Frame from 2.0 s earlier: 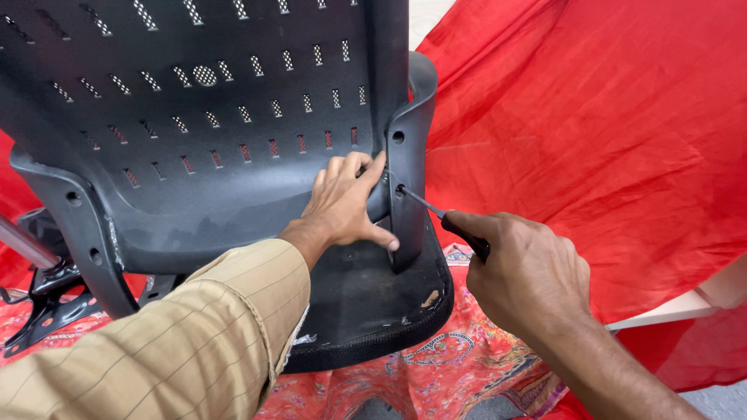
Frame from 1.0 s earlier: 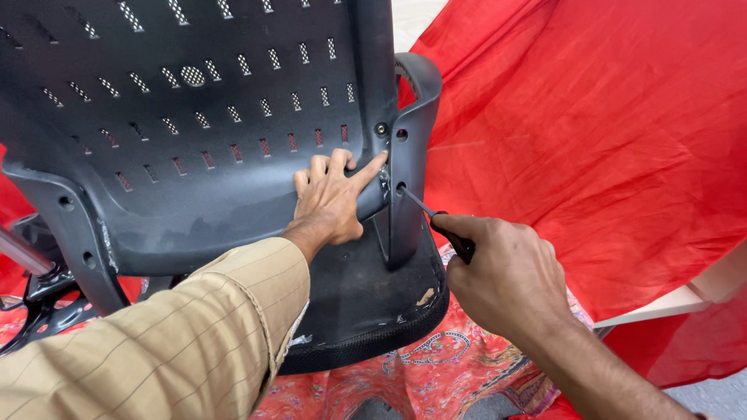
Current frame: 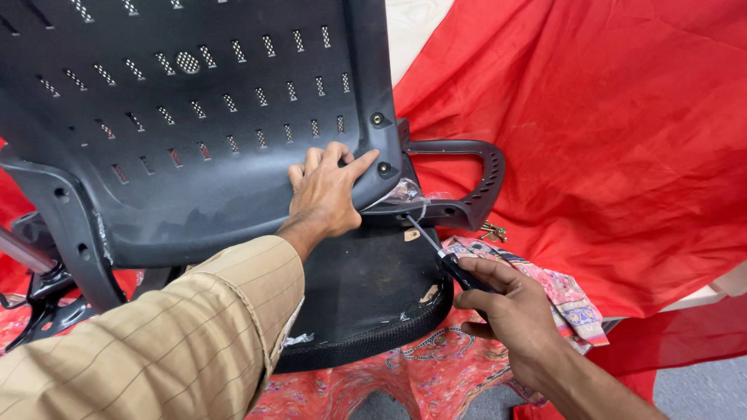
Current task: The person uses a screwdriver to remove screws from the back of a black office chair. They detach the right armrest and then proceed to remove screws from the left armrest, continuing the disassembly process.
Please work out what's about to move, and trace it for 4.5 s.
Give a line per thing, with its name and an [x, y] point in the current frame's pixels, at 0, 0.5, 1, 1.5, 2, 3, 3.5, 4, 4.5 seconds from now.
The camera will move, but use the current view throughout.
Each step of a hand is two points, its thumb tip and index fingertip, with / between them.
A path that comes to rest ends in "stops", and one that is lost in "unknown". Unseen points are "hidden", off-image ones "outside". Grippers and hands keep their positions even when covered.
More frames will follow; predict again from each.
black-handled screwdriver: [455, 267] [485, 270] [505, 268] [524, 232] [494, 247] stops
black loop armrest: [469, 189] [469, 189] [469, 189] [469, 189] [469, 189] [497, 155] stops
black office chair: [231, 170] [221, 182] [231, 179] [230, 183] [233, 189] [227, 188] [230, 190] [237, 190] [233, 184]
left hand: [343, 217]/[374, 157] [340, 233]/[358, 170] [344, 231]/[359, 157] [365, 229]/[376, 170] [376, 233]/[379, 173] [360, 236]/[381, 173] [365, 227]/[382, 170] [370, 228]/[383, 169] [380, 207]/[371, 138]
right hand: [460, 293]/[459, 265] [481, 298]/[483, 271] [492, 297]/[492, 272] [507, 252]/[519, 240] [472, 260]/[485, 246] [424, 225]/[416, 203] [413, 202]/[414, 184] [410, 184]/[411, 190] [405, 176]/[408, 191]

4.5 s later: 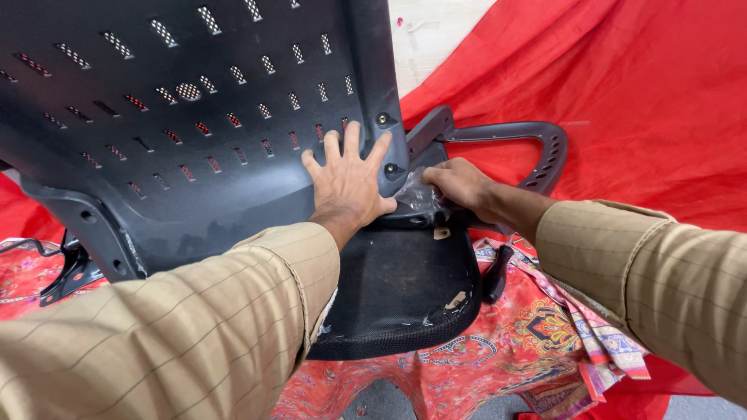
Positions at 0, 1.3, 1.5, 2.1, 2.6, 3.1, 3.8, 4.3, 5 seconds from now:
black-handled screwdriver: [498, 268] [498, 268] [498, 268] [498, 268] [498, 268] [498, 268] [498, 268] [498, 268] [527, 275]
clear plastic wrap scrap: [420, 194] [423, 192] [421, 189] [431, 183] stops
small brass screw: hidden hidden hidden hidden [416, 239] [407, 251] [414, 245] [526, 229] hidden
left hand: [392, 209]/[387, 136] [393, 208]/[389, 148] [392, 208]/[390, 147] [382, 213]/[389, 154] [378, 212]/[388, 156] [379, 214]/[388, 157] [370, 228]/[395, 174] [394, 225]/[394, 173] [348, 217]/[370, 171]
right hand: [423, 177]/[424, 193] [444, 183]/[454, 183] [434, 179]/[443, 175] [425, 234]/[413, 211] [436, 227]/[424, 199] [432, 263]/[410, 251] [416, 248]/[417, 241] [537, 225]/[538, 227] [490, 286]/[505, 273]

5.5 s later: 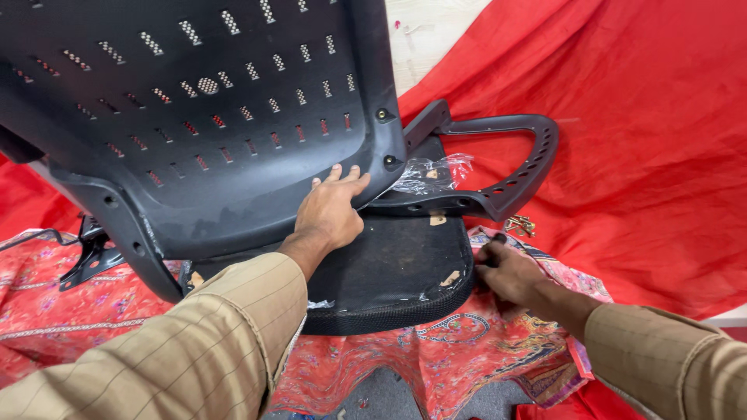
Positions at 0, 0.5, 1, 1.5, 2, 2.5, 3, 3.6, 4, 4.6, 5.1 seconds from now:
black-handled screwdriver: [496, 243] [153, 329] [256, 202] [360, 188] [404, 181] [426, 190] [434, 199] [586, 171] [625, 122] [645, 129] [581, 96]
black loop armrest: [511, 167] [511, 167] [511, 167] [510, 161] [519, 157] [507, 174] [512, 176] [533, 180] [537, 172] [535, 184] [532, 173]
black office chair: [254, 173] [238, 173] [234, 165] [250, 173] [249, 171] [239, 173] [254, 179] stops
clear plastic wrap scrap: [432, 174] [432, 174] [432, 174] [432, 174] [432, 174] [432, 174] [432, 174] [428, 174] [425, 187] [425, 187] [448, 156]
left hand: [341, 212]/[368, 175] [329, 233]/[351, 212] [219, 222]/[215, 205] [321, 246]/[307, 182] [314, 225]/[334, 174] [302, 231]/[328, 183] [337, 220]/[347, 209] [451, 217]/[443, 214] [466, 218]/[449, 185] [484, 239]/[484, 234] [449, 182]/[447, 175]
right hand: [481, 270]/[484, 267] [443, 288]/[428, 289] [402, 188]/[408, 187] [435, 215]/[427, 183] [458, 209]/[457, 199] [528, 209]/[517, 198] [536, 219]/[519, 202] [583, 193]/[593, 204] [616, 163]/[626, 155] [612, 180]/[625, 168] [551, 180]/[557, 175]

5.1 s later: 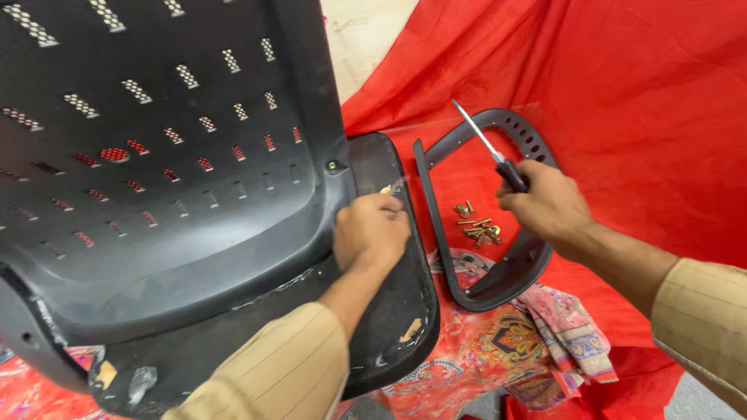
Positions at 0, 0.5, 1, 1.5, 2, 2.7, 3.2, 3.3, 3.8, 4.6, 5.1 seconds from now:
black-handled screwdriver: [508, 171] [363, 147] [350, 150] [241, 249] [40, 340] outside outside outside outside outside outside
black office chair: [184, 231] [199, 227] [188, 220] [165, 225] [120, 242] [59, 274] stops
clear plastic wrap scrap: [394, 187] [326, 218] stops
left hand: [399, 215]/[397, 206] [96, 286]/[66, 288] [70, 297]/outside [31, 295]/[21, 284] [24, 299]/[22, 281] [29, 287]/outside [11, 293]/outside [14, 293]/outside [10, 294]/outside [20, 287]/[21, 258] [32, 285]/[45, 269]
right hand: [503, 201]/[508, 196] [343, 169]/[344, 151] [317, 158]/[340, 143] [221, 252]/[240, 224] [6, 345]/[44, 325] outside outside outside outside outside outside

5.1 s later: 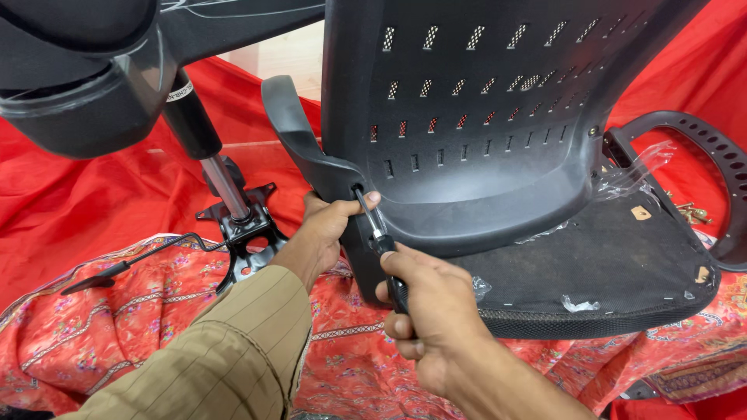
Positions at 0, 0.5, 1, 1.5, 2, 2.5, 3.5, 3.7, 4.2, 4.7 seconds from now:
black-handled screwdriver: [385, 249] [396, 248] [392, 249] [389, 246] [387, 253] [382, 248] [393, 245] [387, 247] [390, 242] [398, 237]
right hand: [390, 264]/[387, 254] [427, 255]/[396, 239] [407, 255]/[393, 273] [393, 247]/[383, 259] [396, 249]/[379, 262] [389, 252]/[383, 268] [406, 232]/[395, 261] [398, 245]/[396, 267] [384, 256]/[391, 228] [412, 222]/[395, 225]

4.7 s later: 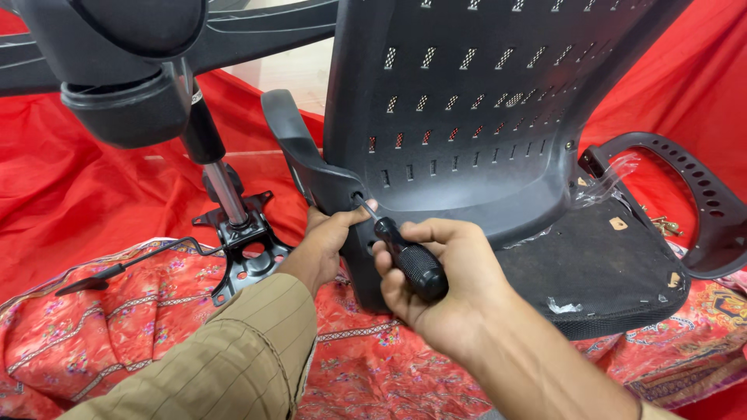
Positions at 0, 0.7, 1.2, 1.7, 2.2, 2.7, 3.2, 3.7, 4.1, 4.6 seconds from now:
black-handled screwdriver: [394, 239] [383, 243] [387, 239] [385, 240] [388, 234] [389, 235] [383, 233] [379, 231] [377, 230] [372, 228]
left hand: [374, 205]/[341, 199] [360, 206]/[347, 188] [358, 211]/[351, 190] [357, 210]/[344, 187] [355, 208]/[312, 185] [341, 204]/[313, 138] [333, 194]/[326, 154] [335, 190]/[330, 154] stops
right hand: [408, 224]/[391, 228] [390, 245]/[392, 259] [383, 260]/[374, 257] [392, 259]/[396, 246] [414, 226]/[392, 237] [412, 231]/[378, 244] [397, 229]/[377, 247] [390, 235]/[382, 247] [379, 242]/[383, 262] [390, 236]/[389, 264]

